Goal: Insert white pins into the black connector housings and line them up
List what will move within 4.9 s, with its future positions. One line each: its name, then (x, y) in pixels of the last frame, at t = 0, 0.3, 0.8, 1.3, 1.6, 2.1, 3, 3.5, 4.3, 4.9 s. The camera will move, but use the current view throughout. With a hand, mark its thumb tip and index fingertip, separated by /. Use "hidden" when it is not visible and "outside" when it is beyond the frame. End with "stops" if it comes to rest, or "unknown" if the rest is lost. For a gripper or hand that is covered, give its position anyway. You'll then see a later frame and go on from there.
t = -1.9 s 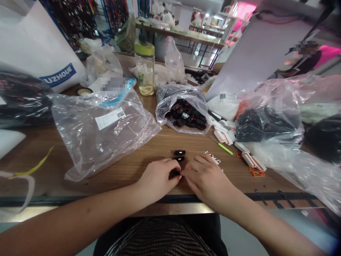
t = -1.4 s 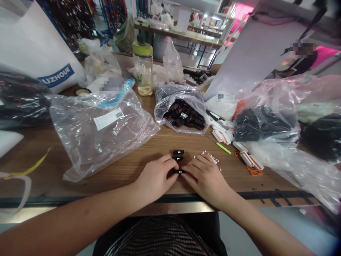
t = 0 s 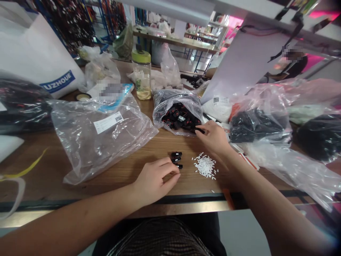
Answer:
black connector housing: (178, 166) (167, 183) (167, 183) (167, 183) (167, 183) (170, 177) (177, 166) stops
black connector housing: (200, 130) (187, 192) (187, 192) (187, 192) (187, 192) (187, 192) (188, 192) (183, 185) stops
left hand: (177, 173)/(178, 176) (178, 175)/(180, 171) (172, 162)/(173, 165) (171, 160)/(169, 156) (171, 159)/(171, 156) (167, 156)/(168, 157) (175, 169)/(176, 167) (185, 192)/(190, 179) (180, 185)/(184, 182) (179, 185)/(185, 181)
right hand: (198, 131)/(196, 130) (195, 147)/(194, 149) (191, 175)/(185, 175) (180, 160)/(179, 161) (181, 167)/(178, 168) (174, 186)/(167, 169) (191, 196)/(187, 189) (190, 186)/(184, 183) (225, 165)/(224, 170) (220, 169)/(220, 172)

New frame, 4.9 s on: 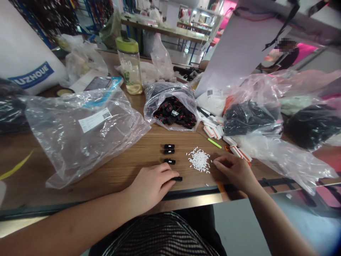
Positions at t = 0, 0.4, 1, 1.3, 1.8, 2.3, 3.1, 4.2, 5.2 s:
black connector housing: (169, 161) (169, 161) (169, 161) (169, 161) (169, 161) (169, 161) (169, 161) (170, 162) (169, 153)
black connector housing: (176, 179) (173, 179) (171, 178) (175, 178) (176, 178) (175, 177) (171, 178) (171, 170) (169, 158)
left hand: (173, 181)/(179, 177) (171, 181)/(173, 179) (171, 181)/(172, 180) (171, 181)/(173, 179) (172, 180)/(172, 179) (171, 180)/(172, 179) (171, 180)/(172, 180) (166, 172)/(167, 170) (162, 160)/(162, 163)
right hand: (214, 162)/(214, 165) (181, 179)/(180, 183) (180, 181)/(176, 180) (192, 174)/(187, 173) (216, 160)/(212, 162) (215, 160)/(213, 160) (178, 176)/(178, 181) (178, 172)/(178, 174) (190, 128)/(188, 124)

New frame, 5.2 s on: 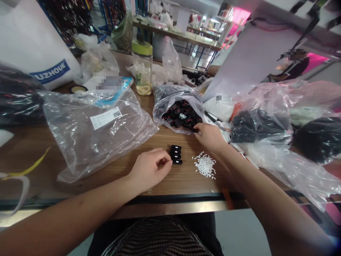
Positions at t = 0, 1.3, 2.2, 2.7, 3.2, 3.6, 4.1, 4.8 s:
black connector housing: (196, 129) (181, 185) (182, 185) (182, 185) (182, 184) (181, 182) stops
left hand: (169, 163)/(169, 166) (177, 186)/(179, 186) (176, 186)/(178, 185) stops
right hand: (197, 133)/(195, 128) (204, 175)/(201, 175) (221, 171)/(220, 173) (224, 170)/(219, 170) (222, 170)/(222, 174) (192, 184)/(190, 187) (187, 182)/(186, 185) (191, 183)/(185, 181)

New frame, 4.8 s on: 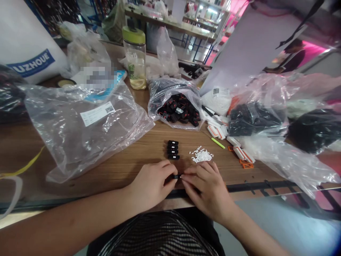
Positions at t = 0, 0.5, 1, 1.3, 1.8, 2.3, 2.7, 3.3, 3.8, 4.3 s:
black connector housing: (177, 177) (179, 176) (178, 177) (176, 177) (175, 176) (177, 170) (176, 161) stops
left hand: (173, 179)/(176, 178) (174, 179)/(176, 178) (174, 179)/(176, 178) (174, 179)/(176, 178) (173, 179)/(175, 178) (172, 176)/(175, 172) (172, 173)/(171, 176) (175, 174)/(173, 178) (173, 171)/(171, 176) (172, 169)/(172, 173)
right hand: (189, 178)/(183, 176) (203, 146)/(202, 149) (186, 172)/(187, 176) (183, 175)/(183, 180) (183, 179)/(179, 182) (182, 171)/(183, 172) (180, 163)/(181, 163) (208, 133)/(203, 133) (192, 120)/(189, 116) (192, 125)/(192, 125)

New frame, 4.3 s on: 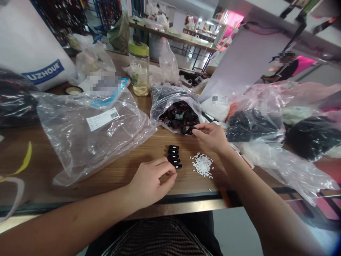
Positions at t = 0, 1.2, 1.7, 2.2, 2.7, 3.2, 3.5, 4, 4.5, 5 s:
black connector housing: (192, 130) (178, 187) (178, 185) (178, 184) (175, 185) (175, 185) (179, 185) (178, 185) (176, 184) (175, 185)
left hand: (173, 174)/(173, 178) (173, 188)/(177, 188) (174, 186)/(178, 186) (174, 187)/(176, 187) stops
right hand: (193, 131)/(192, 130) (215, 161)/(216, 164) (217, 161)/(214, 161) (192, 181)/(190, 183) (184, 184)/(179, 188) (185, 188)/(181, 188) (207, 153)/(206, 158) (205, 154)/(204, 158) (182, 184)/(183, 189) (182, 185)/(181, 190)

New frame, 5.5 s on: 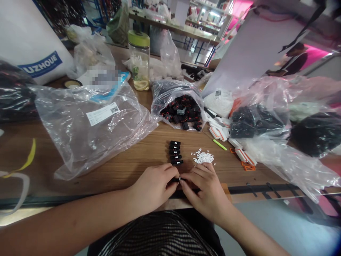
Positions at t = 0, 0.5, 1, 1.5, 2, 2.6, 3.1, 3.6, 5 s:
black connector housing: (177, 180) (176, 180) (176, 180) (179, 180) (181, 167) stops
black connector housing: hidden hidden hidden hidden hidden (199, 126) (196, 127) (193, 189) (184, 187)
left hand: (174, 182)/(177, 183) (174, 182)/(176, 183) (174, 183)/(176, 182) (175, 182)/(176, 182) (178, 177)/(178, 177) (179, 176)/(178, 178) (178, 176)/(177, 178) (187, 199)/(191, 193) (179, 190)/(183, 188)
right hand: (183, 180)/(180, 180) (183, 179)/(185, 186) (183, 182)/(180, 185) (184, 181)/(183, 177) (187, 168)/(185, 167) (198, 128)/(200, 127) (196, 128)/(197, 130) (193, 193)/(196, 199) (216, 167)/(215, 168)

